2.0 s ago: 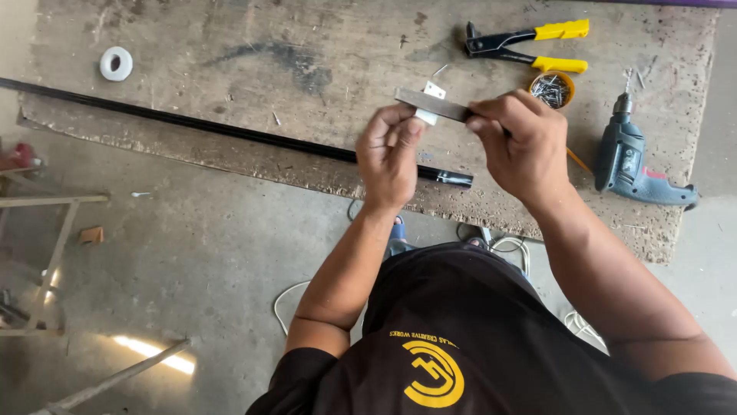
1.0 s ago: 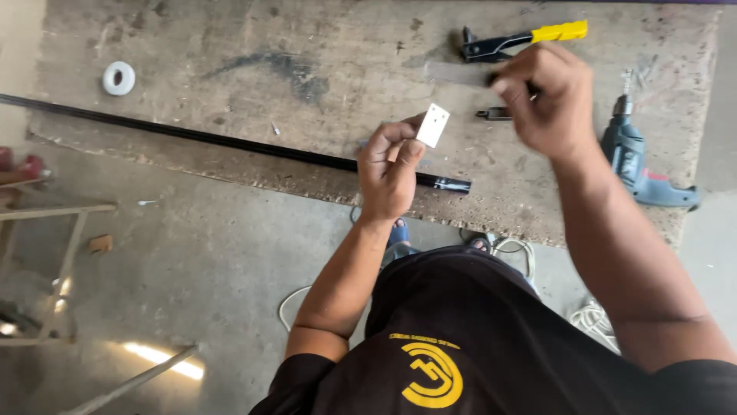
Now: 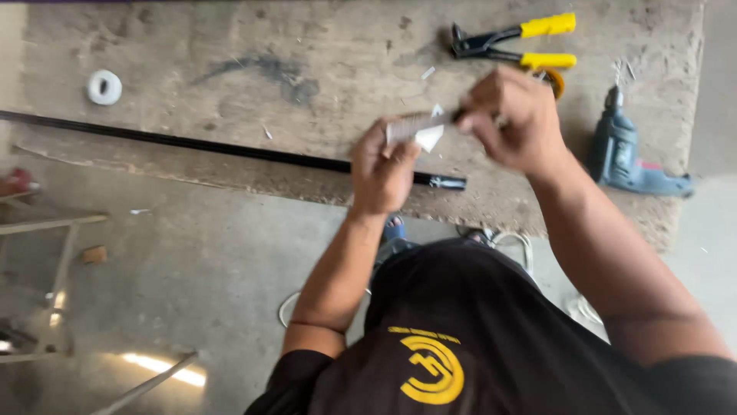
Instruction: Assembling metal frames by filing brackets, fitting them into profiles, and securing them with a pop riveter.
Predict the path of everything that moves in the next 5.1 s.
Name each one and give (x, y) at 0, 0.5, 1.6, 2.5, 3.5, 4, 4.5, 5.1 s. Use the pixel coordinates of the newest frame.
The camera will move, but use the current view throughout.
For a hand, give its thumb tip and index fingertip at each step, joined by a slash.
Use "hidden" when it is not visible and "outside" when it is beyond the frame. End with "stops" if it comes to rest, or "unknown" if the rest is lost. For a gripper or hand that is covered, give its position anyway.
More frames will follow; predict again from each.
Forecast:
flat metal file: (443, 120) (487, 115) (482, 114) (508, 39) (514, 88) (529, 37) (541, 18) (529, 64)
small drilled aluminium angle bracket: (431, 133) (445, 108) (473, 105) (474, 97) (468, 69) (479, 88) (478, 85) (484, 91)
left hand: (415, 145)/(421, 121) (429, 138)/(419, 75) (478, 112)/(479, 111) (463, 107)/(471, 99) (465, 89)/(469, 80) (472, 101)/(478, 102) (471, 95)/(476, 97) (489, 109)/(468, 46)
right hand: (453, 121)/(469, 116) (458, 131)/(475, 131) (498, 88)/(509, 98) (531, 32)/(560, 50) (537, 64)/(530, 91) (553, 24)/(566, 37) (573, 8)/(572, 30) (500, 84)/(508, 90)

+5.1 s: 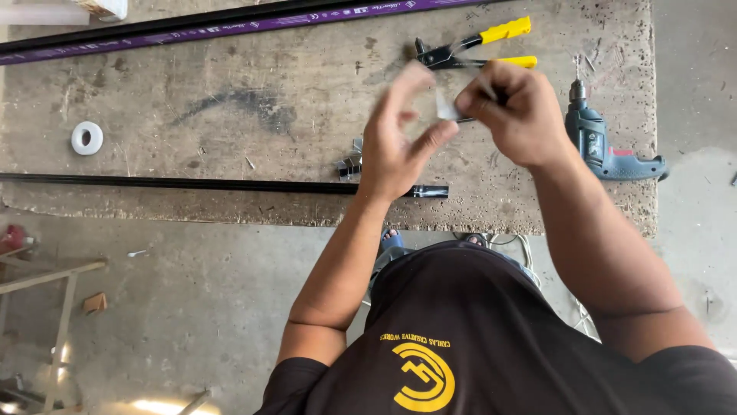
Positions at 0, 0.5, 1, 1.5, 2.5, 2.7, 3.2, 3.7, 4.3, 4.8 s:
flat metal file: (484, 78) (468, 89) (447, 119) (454, 110) (459, 59) (462, 46) (490, 122) (526, 122) (465, 107) (452, 114)
small drilled aluminium angle bracket: (446, 107) (419, 101) (433, 105) (443, 107) (435, 107) (444, 109) (428, 115) (437, 116) (439, 131) (387, 120)
left hand: (449, 127)/(424, 69) (413, 105)/(418, 106) (429, 113)/(438, 115) (441, 118)/(441, 110) (429, 121)/(433, 117) (436, 130)/(434, 128) (403, 129)/(394, 86) (431, 141)/(422, 100) (452, 158)/(440, 117) (383, 143)/(389, 106)
right hand: (460, 99)/(468, 104) (491, 93)/(469, 99) (446, 112)/(460, 106) (456, 92)/(475, 92) (475, 63)/(490, 66) (468, 48)/(484, 49) (450, 135)/(450, 124) (515, 130)/(476, 89) (442, 114)/(455, 125) (481, 154)/(481, 122)

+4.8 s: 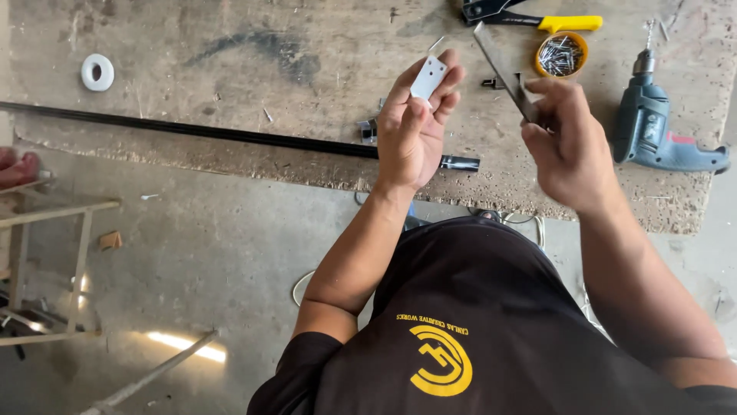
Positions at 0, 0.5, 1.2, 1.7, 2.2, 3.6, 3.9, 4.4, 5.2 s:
flat metal file: (507, 78) (443, 88) (428, 77) (437, 62) (445, 64) (513, 138) stops
small drilled aluminium angle bracket: (428, 80) (436, 84) (421, 98) (436, 95) (454, 102) (442, 148) (463, 164) (523, 148) (523, 148)
short black profile offcut: (497, 83) (497, 83) (497, 83) (497, 83) (497, 83) hidden hidden hidden (511, 141)
left hand: (421, 107)/(431, 63) (430, 114)/(444, 66) (428, 115)/(435, 106) (451, 112)/(454, 73) (474, 118)/(467, 77) (433, 165)/(437, 152) (462, 182)/(460, 174) (398, 173)/(387, 173) (450, 162)/(443, 136)
right hand: (528, 129)/(534, 91) (486, 127)/(469, 104) (475, 124)/(449, 100) (481, 109)/(453, 84) (485, 108)/(461, 83) (450, 177)/(461, 127) (461, 181)/(454, 168) unknown

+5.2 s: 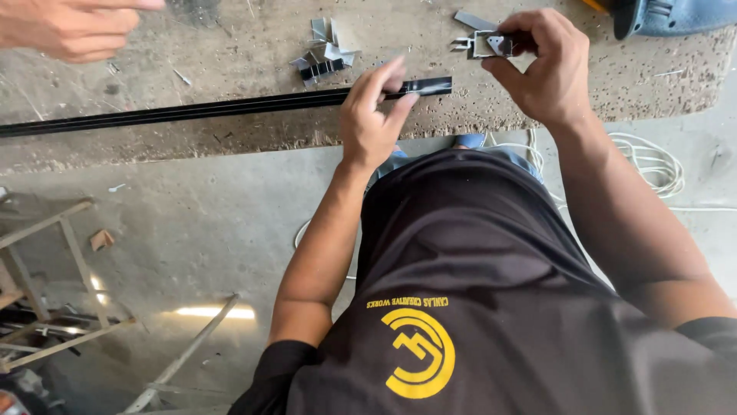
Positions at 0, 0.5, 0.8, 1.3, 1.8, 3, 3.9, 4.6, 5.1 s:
short black profile offcut: (486, 45) (280, 27) (45, 75) hidden hidden hidden hidden hidden hidden
long black aluminium profile: (226, 108) (226, 108) (226, 108) (226, 108) (133, 198) (133, 190) (15, 168) (153, 115) (26, 179)
left hand: (413, 92)/(398, 60) (265, 48)/(259, 34) (66, 99)/(59, 92) (146, 106)/(149, 108) (379, 230)/(375, 219) (345, 207)/(352, 218) (272, 103)/(230, 70) (406, 95)/(408, 71) (437, 82)/(442, 66)
right hand: (485, 61)/(502, 30) (477, 43)/(489, 7) (563, 44)/(571, 30) (522, 51)/(526, 38) (454, 84)/(448, 55) (451, 83)/(448, 49) (437, 102)/(454, 52) (428, 87)/(448, 58) (444, 93)/(472, 73)

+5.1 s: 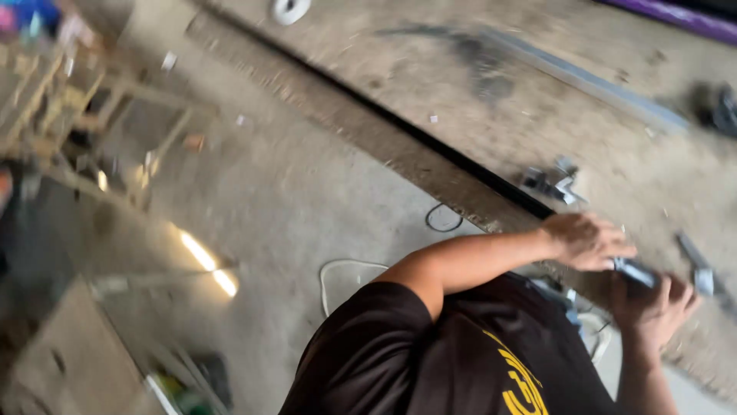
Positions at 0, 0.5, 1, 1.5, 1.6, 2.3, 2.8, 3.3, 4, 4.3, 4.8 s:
long black aluminium profile: (415, 133) (420, 146) (424, 152) (404, 139) (398, 141) (377, 135) (430, 161) (435, 160) (429, 164) (413, 157) (416, 155)
left hand: (618, 261)/(631, 254) (626, 251)/(600, 229) (615, 229)/(594, 220) (630, 235)/(619, 216) (628, 248)/(626, 224) (583, 245)/(596, 246) (593, 279)/(591, 261) (571, 267)/(580, 248) (575, 246)/(574, 247) (569, 245)/(570, 242) (569, 248)/(572, 242)
right hand: (619, 273)/(657, 278) (607, 263)/(640, 255) (609, 266)/(632, 256) (612, 263)/(634, 254) (613, 265)/(636, 259) (706, 292)/(704, 280) outside outside (622, 300)/(635, 277) (622, 294)/(628, 272) (622, 292)/(629, 271)

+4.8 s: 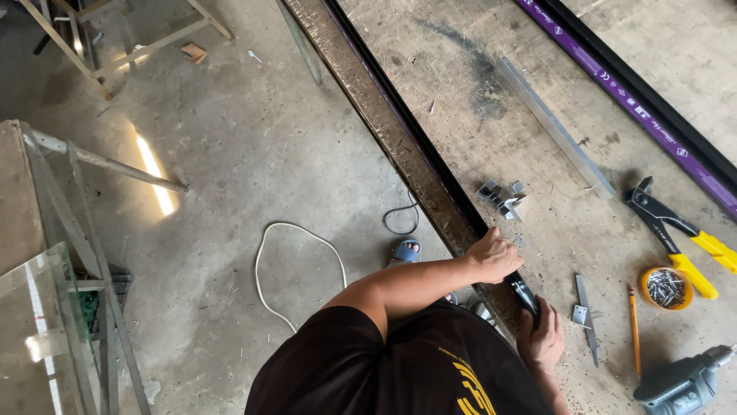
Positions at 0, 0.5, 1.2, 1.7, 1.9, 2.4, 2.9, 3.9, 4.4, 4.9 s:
long black aluminium profile: (415, 129) (415, 130) (414, 127) (410, 124) (407, 121) (411, 116) (402, 105) (399, 97) (415, 110) (427, 124)
left hand: (500, 266)/(505, 261) (501, 265)/(503, 262) (502, 266)/(503, 261) (501, 264)/(505, 262) (514, 294)/(541, 262) (466, 195)/(463, 190) (422, 122)/(419, 118) (438, 133)/(431, 129) (443, 139)/(446, 136) (518, 200)/(530, 200)

